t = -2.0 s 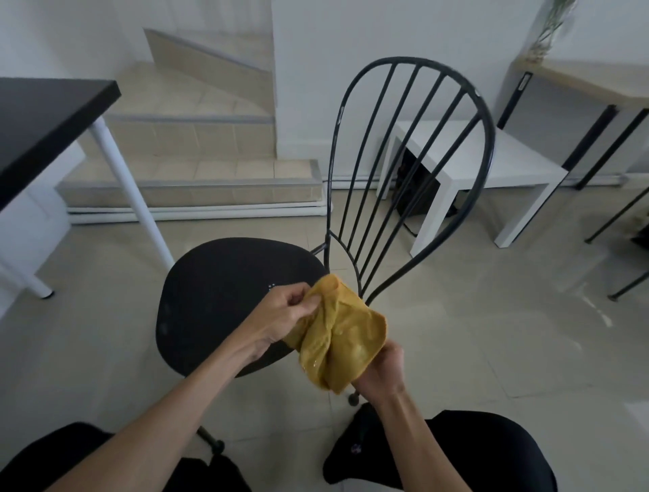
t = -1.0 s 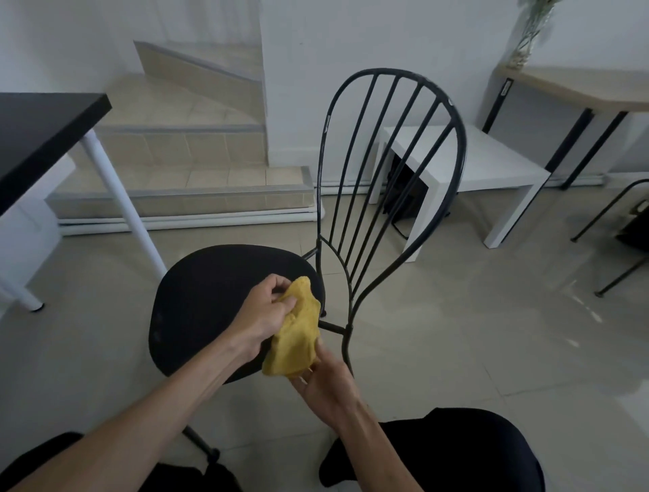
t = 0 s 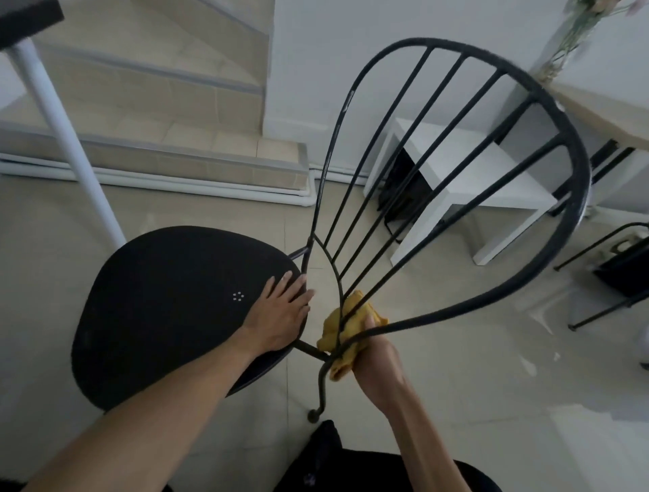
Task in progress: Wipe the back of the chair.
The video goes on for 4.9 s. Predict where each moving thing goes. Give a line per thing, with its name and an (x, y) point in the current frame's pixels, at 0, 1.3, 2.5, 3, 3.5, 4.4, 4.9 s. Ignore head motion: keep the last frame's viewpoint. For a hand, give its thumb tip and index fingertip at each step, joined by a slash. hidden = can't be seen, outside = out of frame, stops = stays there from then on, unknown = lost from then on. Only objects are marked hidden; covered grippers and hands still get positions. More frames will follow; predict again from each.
yellow cleaning cloth: (348, 330) (341, 277) (372, 227) (605, 65) outside (538, 63) (547, 114)
left hand: (305, 305)/(313, 284) (306, 304)/(305, 281) (305, 302)/(303, 276) (518, 17)/(505, 12) outside (553, 55)/(534, 107) (582, 88)/(544, 120)
right hand: (361, 315)/(341, 329) (357, 264)/(340, 267) (377, 224)/(372, 221) (646, 45)/(634, 37) outside (583, 122)/(588, 179) (573, 134)/(585, 185)

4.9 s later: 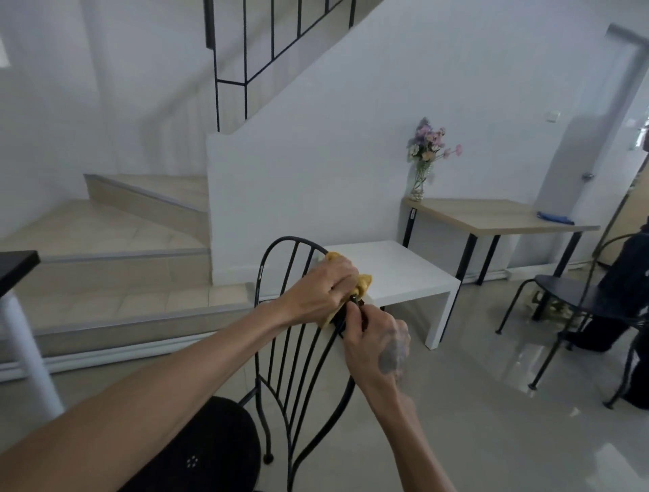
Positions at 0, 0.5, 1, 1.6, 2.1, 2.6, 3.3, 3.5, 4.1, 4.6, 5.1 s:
yellow cleaning cloth: (347, 287) (336, 261) (353, 301) (339, 271) (322, 258) (317, 254) (286, 249) (279, 254) (265, 306) (257, 303) (261, 348)
left hand: (354, 275)/(350, 287) (340, 239)/(344, 265) (369, 283)/(348, 303) (347, 245)/(338, 269) (326, 232)/(319, 256) (320, 230)/(306, 250) (284, 223)/(289, 246) (273, 229)/(279, 249) (260, 292)/(261, 299) (248, 293)/(253, 295) (258, 342)/(260, 346)
right hand: (353, 302)/(357, 333) (349, 301)/(353, 333) (346, 322)/(358, 357) (347, 328)/(363, 358) (349, 323)/(361, 358) (322, 251)/(329, 263) (326, 254)/(327, 264) (324, 254)/(324, 264) (327, 255)/(324, 263) (304, 253)/(306, 246) (318, 250)/(301, 248)

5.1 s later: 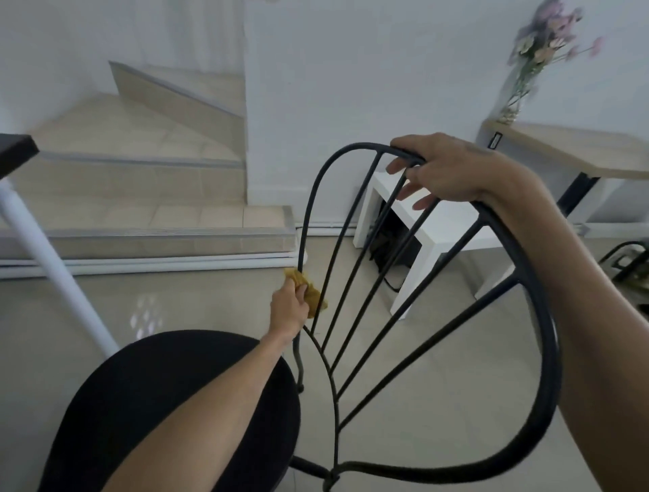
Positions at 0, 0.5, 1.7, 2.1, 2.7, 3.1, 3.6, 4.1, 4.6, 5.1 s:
yellow cleaning cloth: (306, 292) (309, 259) (305, 319) (315, 235) (331, 289) (315, 315) (378, 191) (363, 272) (324, 343) (432, 199)
left hand: (303, 285)/(304, 290) (304, 248)/(303, 259) (305, 318)/(303, 320) (319, 238)/(327, 240) (333, 286)/(335, 296) (318, 324)/(315, 330) (380, 183)/(381, 209) (363, 267)/(367, 282) (331, 333)/(329, 343) (437, 203)/(434, 230)
right hand: (418, 169)/(388, 164) (417, 171)/(385, 157) (417, 173)/(386, 159) (417, 174)/(386, 156) (416, 170)/(391, 167) (415, 170)/(393, 167) (447, 175)/(434, 199) (462, 176)/(467, 205) (459, 178)/(463, 212) (495, 198)/(487, 240)

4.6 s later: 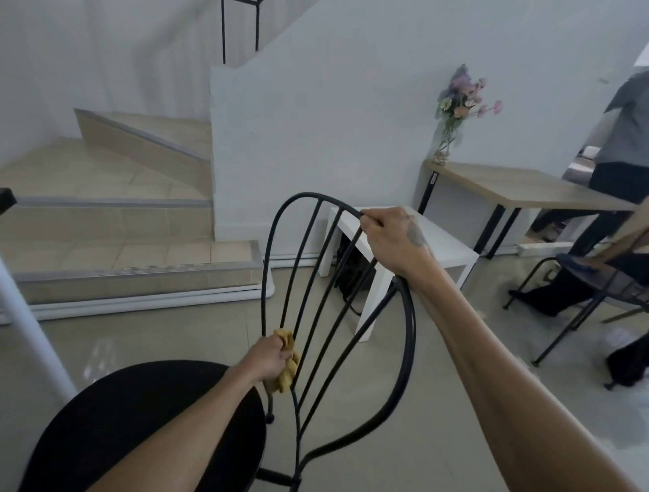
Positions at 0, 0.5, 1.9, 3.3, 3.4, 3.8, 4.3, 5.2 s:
yellow cleaning cloth: (286, 358) (353, 234) (366, 262) (377, 296) (373, 301) (332, 376) (306, 428) (411, 340)
left hand: (292, 348)/(290, 357) (357, 236)/(355, 255) (373, 246)/(387, 260) (379, 280)/(391, 288) (380, 284)/(393, 302) (337, 379)/(341, 393) (318, 432)/(317, 436) (413, 300)/(427, 314)
right hand: (369, 218)/(371, 242) (388, 232)/(385, 260) (397, 240)/(397, 274) (400, 240)/(403, 278) (401, 239)/(409, 277) (401, 246)/(412, 279) (397, 249)/(415, 282) (387, 248)/(388, 267)

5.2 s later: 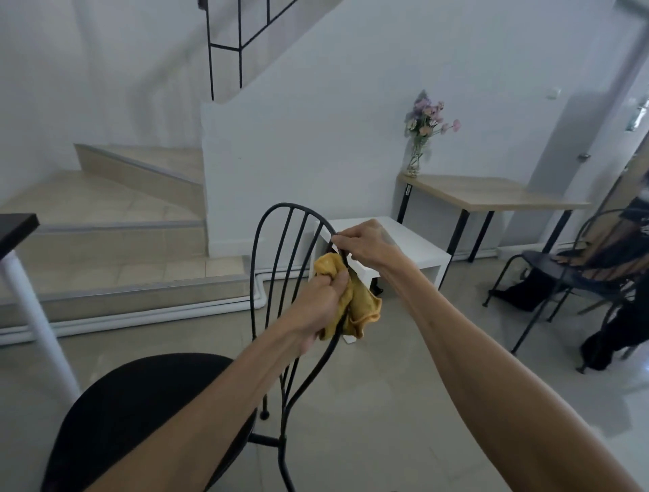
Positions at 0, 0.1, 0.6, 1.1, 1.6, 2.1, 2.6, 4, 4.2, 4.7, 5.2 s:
yellow cleaning cloth: (347, 296) (347, 299) (307, 392) (288, 421) (273, 423) (245, 377) (253, 328) (261, 367) (272, 373) (265, 380) (281, 385)
left hand: (345, 268)/(358, 279) (347, 271)/(358, 289) (311, 390)/(309, 403) (289, 423)/(285, 432) (280, 418)/(280, 426) (248, 365)/(248, 366) (255, 336)/(255, 342) (263, 360)/(263, 366) (273, 373)/(276, 371) (265, 371)/(268, 375) (281, 392)/(290, 381)
right hand: (334, 237)/(337, 251) (336, 238)/(344, 255) (341, 239)/(345, 262) (338, 278)/(332, 284) (328, 296)/(326, 292) (307, 352)/(301, 335) (297, 351)/(286, 316) (280, 350)/(284, 318) (280, 350)/(286, 320) (286, 352)/(288, 321) (285, 352)/(287, 321)

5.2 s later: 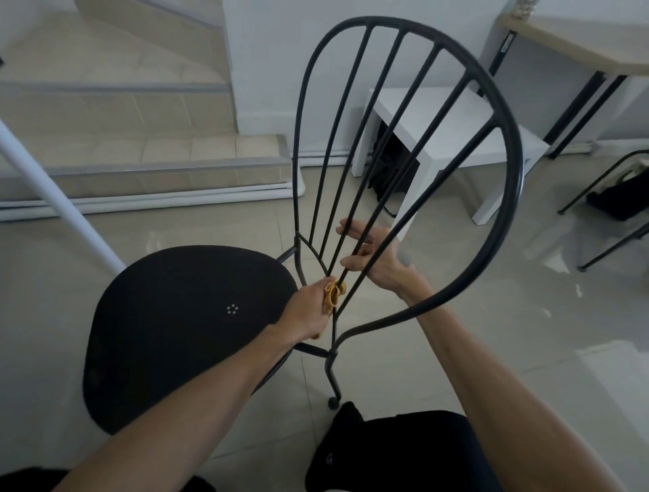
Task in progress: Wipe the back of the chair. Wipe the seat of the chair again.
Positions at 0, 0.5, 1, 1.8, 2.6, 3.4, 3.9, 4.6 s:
yellow cleaning cloth: (333, 295) (319, 315) (339, 306) (336, 332) (325, 344) (270, 303) (165, 361) (165, 353)
left hand: (333, 302)/(343, 291) (324, 306)/(324, 300) (334, 314)/(340, 319) (330, 339)/(348, 325) (319, 339)/(328, 339) (283, 333)/(283, 319) (174, 393)/(176, 367) (184, 376)/(177, 357)
right hand: (341, 259)/(344, 219) (378, 269)/(369, 221) (369, 244)/(374, 204) (502, 188)/(448, 197) (499, 198)/(469, 232) (506, 204)/(470, 231) (543, 223)/(520, 241) (217, 318)/(224, 293)

